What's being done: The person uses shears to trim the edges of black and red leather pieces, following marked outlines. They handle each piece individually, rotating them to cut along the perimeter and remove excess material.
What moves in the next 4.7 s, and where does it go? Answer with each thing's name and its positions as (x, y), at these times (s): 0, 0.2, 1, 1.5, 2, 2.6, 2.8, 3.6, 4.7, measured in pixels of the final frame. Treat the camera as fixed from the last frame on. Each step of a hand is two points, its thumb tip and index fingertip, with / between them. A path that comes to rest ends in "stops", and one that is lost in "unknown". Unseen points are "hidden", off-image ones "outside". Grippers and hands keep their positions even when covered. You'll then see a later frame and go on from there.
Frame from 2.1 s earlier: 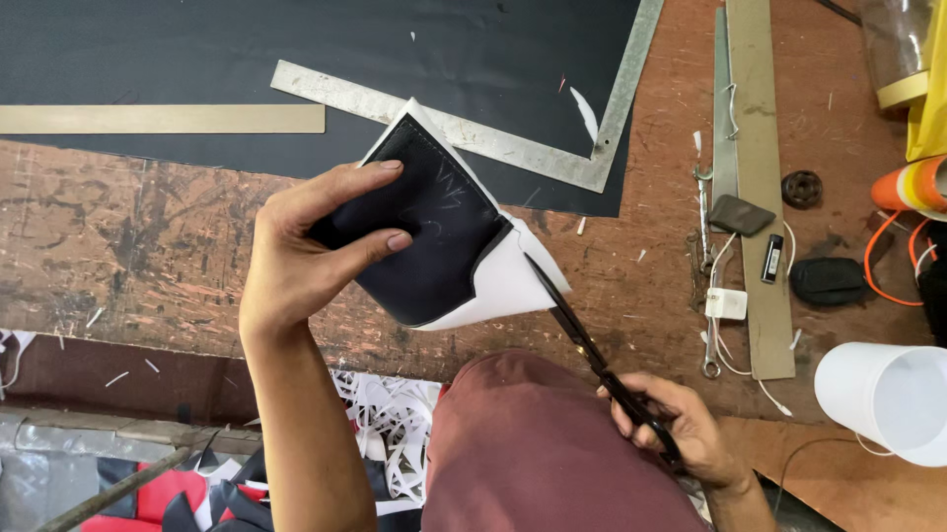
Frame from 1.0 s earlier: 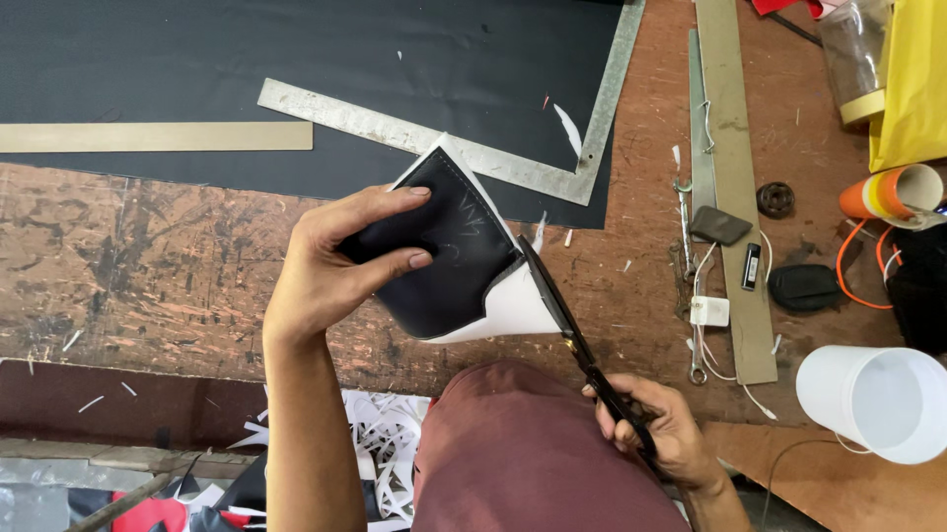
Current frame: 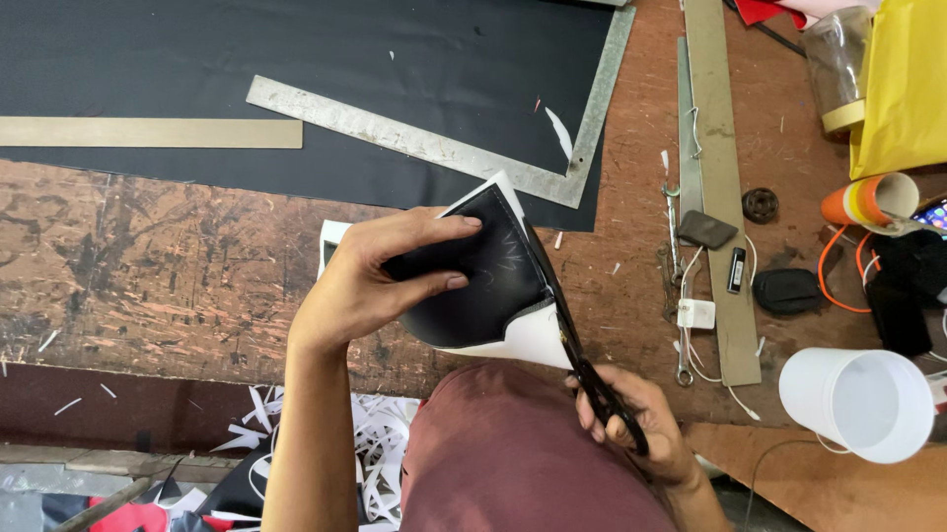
large black tailor's shears: (570, 341) (568, 340) (602, 215) (681, 169) (625, 267) (591, 317) (580, 320) (566, 326) (547, 323)
black leather piece with white foam backing: (471, 273) (475, 276) (514, 335) (507, 281) (480, 251) (381, 189) (401, 202) (413, 224) (441, 191)
left hand: (461, 289)/(472, 229) (461, 293)/(472, 233) (538, 351)/(580, 227) (462, 321)/(454, 300) (446, 222)/(403, 130) (404, 279)/(372, 132) (415, 294)/(407, 157) (417, 297)/(424, 167) (460, 274)/(407, 141)
right hand: (610, 426)/(572, 383) (605, 422)/(571, 383) (593, 322)/(593, 281) (588, 266)/(607, 249) (619, 359)/(607, 323) (658, 400)/(607, 342) (641, 397)/(603, 340) (613, 402)/(585, 349) (585, 411)/(545, 357)

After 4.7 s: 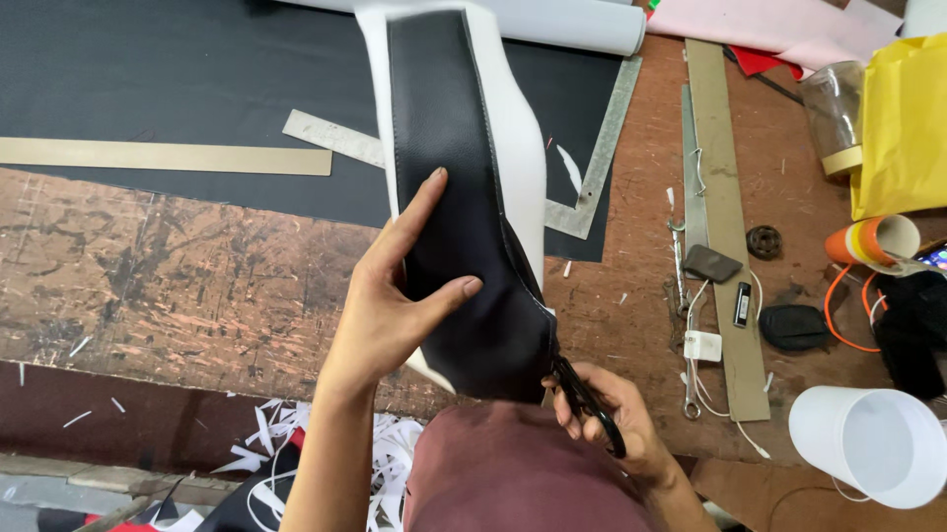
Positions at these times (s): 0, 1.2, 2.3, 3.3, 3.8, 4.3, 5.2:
large black tailor's shears: (552, 347) (551, 337) (551, 331) (609, 280) (630, 271) (580, 370) (563, 368)
black leather piece with white foam backing: (465, 214) (470, 215) (479, 196) (554, 269) (496, 283) (421, 292) (441, 307)
left hand: (477, 288)/(439, 172) (462, 268)/(443, 222) (504, 322)/(447, 201) (547, 392)/(524, 276) (476, 348)/(459, 313) (402, 319)/(390, 278) (416, 324)/(414, 292)
right hand: (588, 430)/(549, 382) (577, 421)/(548, 382) (583, 411)/(543, 365) (627, 396)/(580, 336) (645, 371)/(611, 341) (655, 454)/(594, 419) (621, 453)/(576, 424)

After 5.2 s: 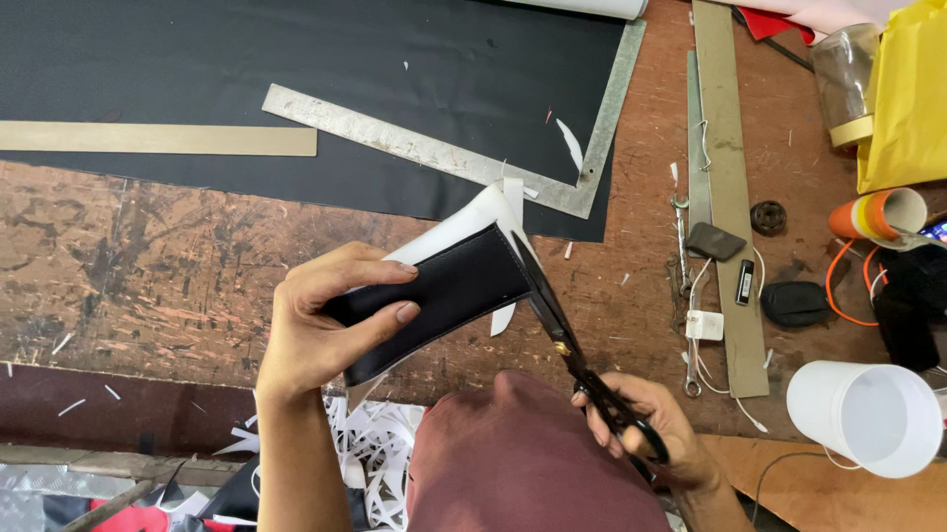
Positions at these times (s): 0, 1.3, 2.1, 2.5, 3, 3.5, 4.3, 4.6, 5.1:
large black tailor's shears: (565, 347) (605, 195) (531, 328) (545, 363) (530, 350) (521, 339) (580, 294) (560, 312) (543, 370)
black leather piece with white foam backing: (436, 293) (501, 301) (353, 240) (327, 223) (352, 236) (375, 244) (364, 251) (370, 257) (348, 238)
left hand: (410, 311)/(406, 277) (470, 298)/(445, 234) (362, 256)/(278, 171) (356, 241)/(248, 159) (387, 254)/(299, 166) (414, 268)/(331, 182) (378, 263)/(298, 198) (384, 274)/(307, 203) (371, 257)/(282, 170)
right hand: (627, 436)/(578, 403) (570, 284)/(575, 260) (579, 403)/(548, 385) (622, 432)/(567, 408) (596, 421)/(556, 395) (584, 415)/(546, 392) (600, 385)/(570, 367) (583, 402)/(552, 382) (621, 431)/(572, 408)

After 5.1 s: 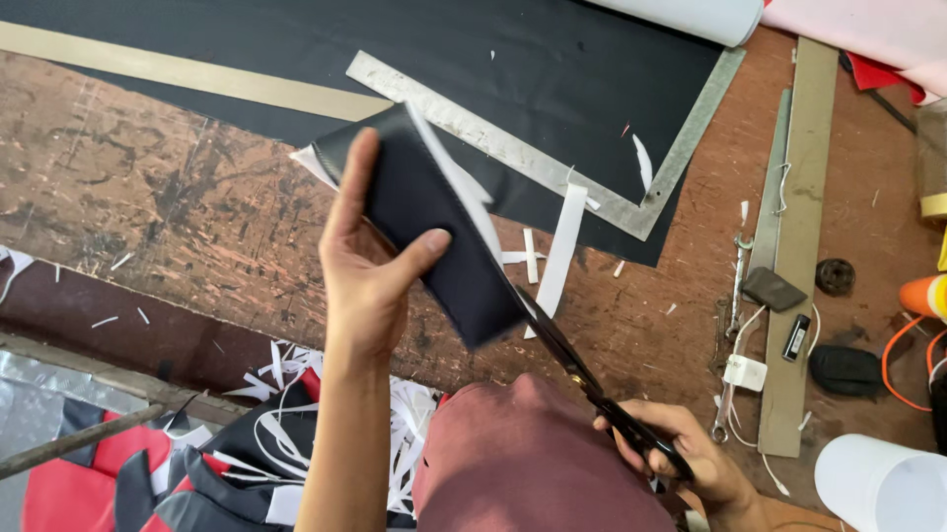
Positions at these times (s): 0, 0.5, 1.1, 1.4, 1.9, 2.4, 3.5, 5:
large black tailor's shears: (582, 378) (582, 377) (584, 353) (584, 344) (583, 365) (589, 358) (576, 351) (619, 237)
black leather piece with white foam backing: (426, 214) (448, 228) (503, 270) (512, 275) (513, 279) (471, 208) (511, 295) hidden
left hand: (447, 237)/(374, 135) (471, 261)/(400, 161) (530, 297)/(486, 202) (541, 311)/(497, 213) (485, 245)/(465, 175) (503, 257)/(449, 155) (397, 222)/(426, 175) unknown
right hand: (658, 456)/(603, 422) (661, 460)/(596, 424) (628, 433)/(582, 394) (625, 425)/(579, 383) (636, 443)/(593, 402) (641, 438)/(589, 404) (635, 430)/(589, 391) (671, 327)/(624, 247)

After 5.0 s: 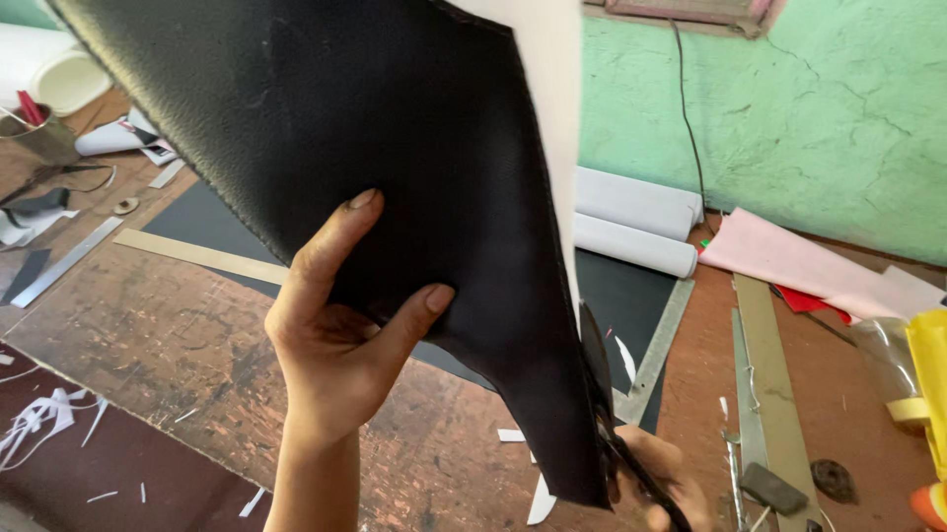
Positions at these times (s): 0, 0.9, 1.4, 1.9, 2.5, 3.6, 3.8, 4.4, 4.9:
large black tailor's shears: (604, 421) (580, 430) (585, 408) (590, 412) (595, 459) outside outside outside outside
black leather piece with white foam backing: (422, 192) (451, 249) (484, 283) (497, 303) (494, 334) (516, 411) (517, 413) (531, 429) (565, 445)
left hand: (439, 290)/(369, 204) (465, 349)/(434, 268) (482, 373)/(462, 295) (491, 390)/(484, 316) (488, 408)/(488, 361) (488, 467)/(503, 388) (492, 469)/(507, 390) (507, 482)/(516, 404) (551, 499)/(546, 418)
right hand: (651, 493)/(611, 433) (614, 495)/(574, 442) (621, 521)/(574, 455) (624, 525)/(578, 470) outside/(592, 519) outside outside outside outside

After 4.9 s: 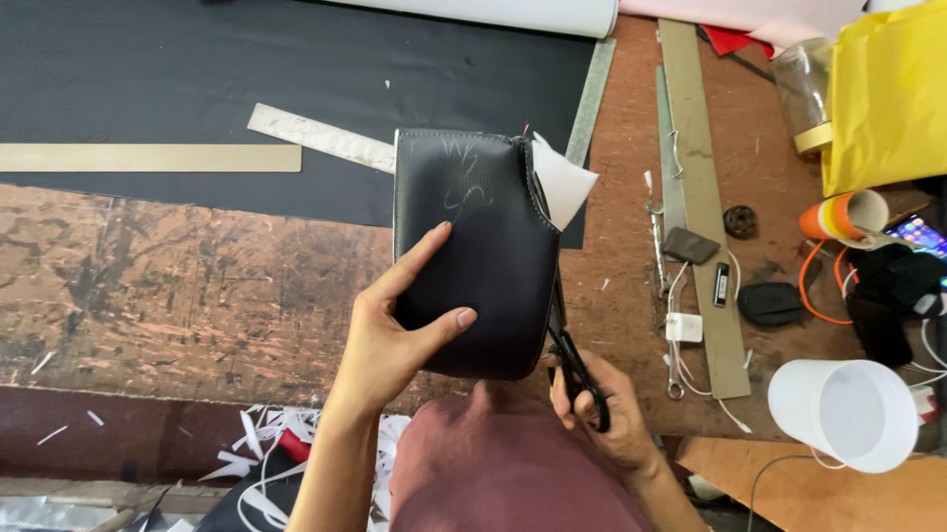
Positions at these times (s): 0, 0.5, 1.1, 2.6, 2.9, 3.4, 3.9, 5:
large black tailor's shears: (558, 313) (576, 338) (598, 306) (521, 369) (534, 381) (529, 372) (527, 361) (519, 348)
black leather piece with white foam backing: (476, 254) (500, 274) (453, 369) (332, 224) (311, 215) (317, 218) (305, 209) (358, 237)
left hand: (470, 319)/(446, 229) (495, 335)/(471, 245) (432, 407)/(448, 374) (326, 269)/(235, 187) (322, 254)/(208, 175) (333, 255)/(219, 185) (336, 251)/(218, 188) (377, 277)/(279, 217)
right hand: (585, 399)/(542, 358) (589, 392)/(541, 359) (655, 390)/(605, 362) (600, 455)/(542, 428) (618, 466)/(553, 435) (606, 461)/(547, 425) (597, 454)/(544, 419) (581, 440)/(529, 409)

